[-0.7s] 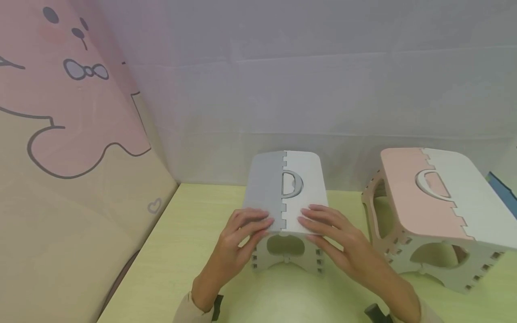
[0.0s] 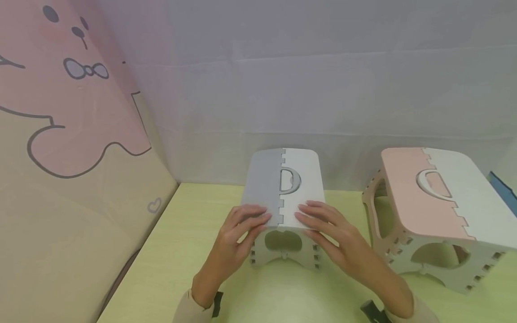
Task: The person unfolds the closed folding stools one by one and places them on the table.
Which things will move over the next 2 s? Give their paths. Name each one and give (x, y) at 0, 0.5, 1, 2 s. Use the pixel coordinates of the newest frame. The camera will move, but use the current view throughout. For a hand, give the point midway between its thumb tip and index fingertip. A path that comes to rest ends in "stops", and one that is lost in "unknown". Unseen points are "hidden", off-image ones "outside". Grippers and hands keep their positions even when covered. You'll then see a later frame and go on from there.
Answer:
left hand: (265, 224) (265, 223) (268, 230) (280, 244)
right hand: (301, 226) (302, 225) (312, 227) (334, 237)

